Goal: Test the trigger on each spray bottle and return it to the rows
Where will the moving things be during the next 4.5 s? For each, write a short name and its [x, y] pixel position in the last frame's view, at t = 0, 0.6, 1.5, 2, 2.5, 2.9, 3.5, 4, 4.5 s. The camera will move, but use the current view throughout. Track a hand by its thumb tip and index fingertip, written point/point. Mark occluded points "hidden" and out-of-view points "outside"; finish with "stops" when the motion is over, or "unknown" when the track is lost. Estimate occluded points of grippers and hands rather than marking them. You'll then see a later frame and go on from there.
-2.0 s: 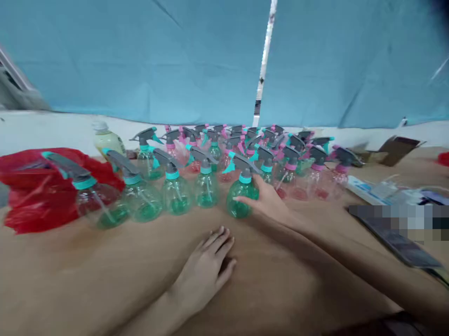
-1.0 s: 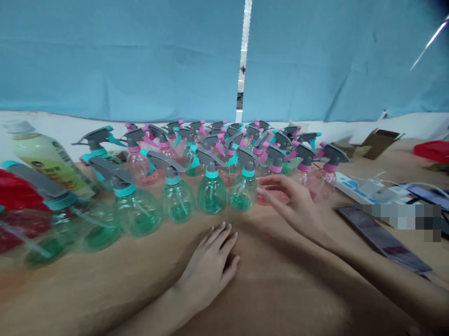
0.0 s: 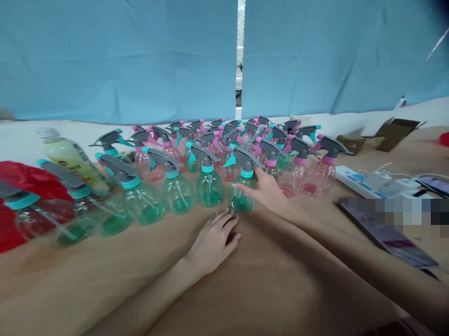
green spray bottle: [243, 188] [270, 214] [268, 213] [266, 215] [259, 209] [257, 204] [254, 210] stops
right hand: [235, 184]/[244, 174] [260, 204]/[259, 183] [254, 202]/[243, 183] [253, 196]/[252, 190] [250, 188]/[244, 190] [253, 187]/[244, 191] [243, 201]/[232, 180] [243, 202]/[236, 188] [249, 202]/[237, 190]

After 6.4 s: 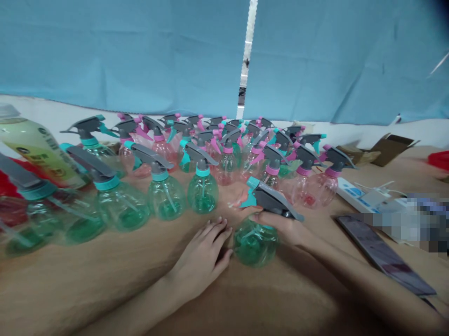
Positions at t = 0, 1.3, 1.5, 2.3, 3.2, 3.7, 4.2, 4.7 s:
right hand: [250, 217]/[244, 219] [249, 216]/[234, 194] [248, 216]/[235, 198] [248, 214]/[236, 202] stops

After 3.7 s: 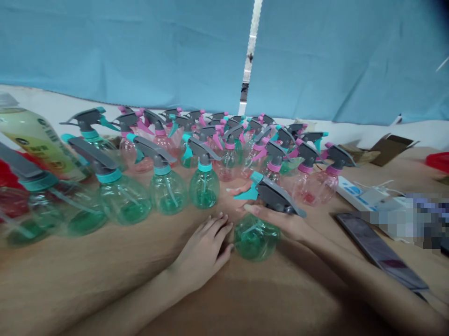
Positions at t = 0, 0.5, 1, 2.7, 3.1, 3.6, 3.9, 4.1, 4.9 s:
right hand: [246, 209]/[238, 202] [248, 207]/[240, 202] [246, 208]/[238, 199] [251, 207]/[242, 200] [247, 203]/[238, 189] [249, 205]/[244, 201] [248, 203]/[242, 196] [248, 204]/[242, 197] [248, 206]/[245, 203]

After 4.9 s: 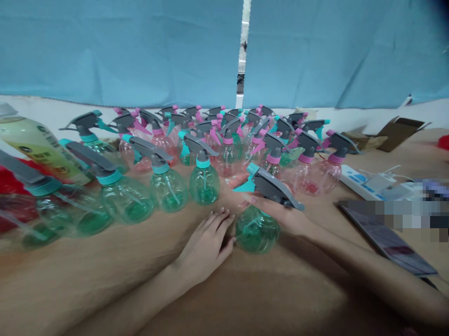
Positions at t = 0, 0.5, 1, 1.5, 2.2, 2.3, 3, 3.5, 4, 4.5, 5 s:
green spray bottle: [259, 218] [259, 218] [259, 218] [260, 220] [259, 221] [256, 221] [254, 216] [239, 184] [236, 172] stops
left hand: [232, 238]/[234, 217] [233, 238]/[234, 218] [232, 238]/[234, 218] [233, 238]/[235, 218] [231, 237]/[234, 218] [231, 237]/[233, 218] [230, 236]/[233, 220] [223, 229]/[224, 216] stops
right hand: [246, 200]/[243, 197] [245, 200]/[237, 185] [246, 199]/[238, 189] [247, 195]/[247, 199] [245, 197]/[242, 191] [245, 195]/[243, 185] [251, 233]/[266, 200] [232, 191]/[245, 171] [228, 181]/[241, 161] [254, 181]/[258, 161] [273, 167]/[280, 155]

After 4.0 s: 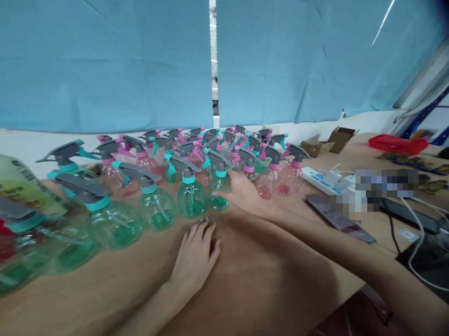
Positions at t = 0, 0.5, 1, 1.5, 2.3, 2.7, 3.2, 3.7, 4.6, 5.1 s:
pink spray bottle: [248, 175] [248, 175] [249, 179] [250, 184] [236, 236] [233, 250] [236, 256] [246, 237] [240, 215] [229, 213]
left hand: [215, 240]/[216, 226] [215, 239]/[216, 225] [216, 237]/[215, 223] [216, 237]/[216, 223] [234, 259]/[221, 214] [238, 273]/[232, 226] [239, 281]/[235, 231] [240, 267]/[233, 229] [221, 249]/[218, 228] [221, 250]/[219, 232]
right hand: [215, 194]/[224, 175] [235, 191]/[237, 173] [250, 177]/[255, 166] [241, 181]/[250, 176] [224, 240]/[231, 219] [217, 240]/[224, 223] [219, 242]/[210, 212] [231, 213]/[231, 210] [229, 200]/[226, 197] [218, 199]/[216, 198]

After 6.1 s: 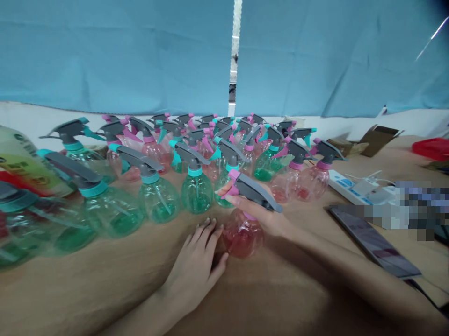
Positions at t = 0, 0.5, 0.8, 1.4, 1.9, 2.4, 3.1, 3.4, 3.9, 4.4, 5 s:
right hand: [230, 201]/[225, 197] [228, 204]/[224, 194] [228, 204]/[221, 191] [229, 203]/[220, 189] [229, 204]/[223, 193] [229, 198]/[234, 204] [230, 201]/[230, 200] [230, 202]/[227, 196] [231, 203]/[226, 195] [230, 202]/[227, 198] [230, 201]/[231, 201]

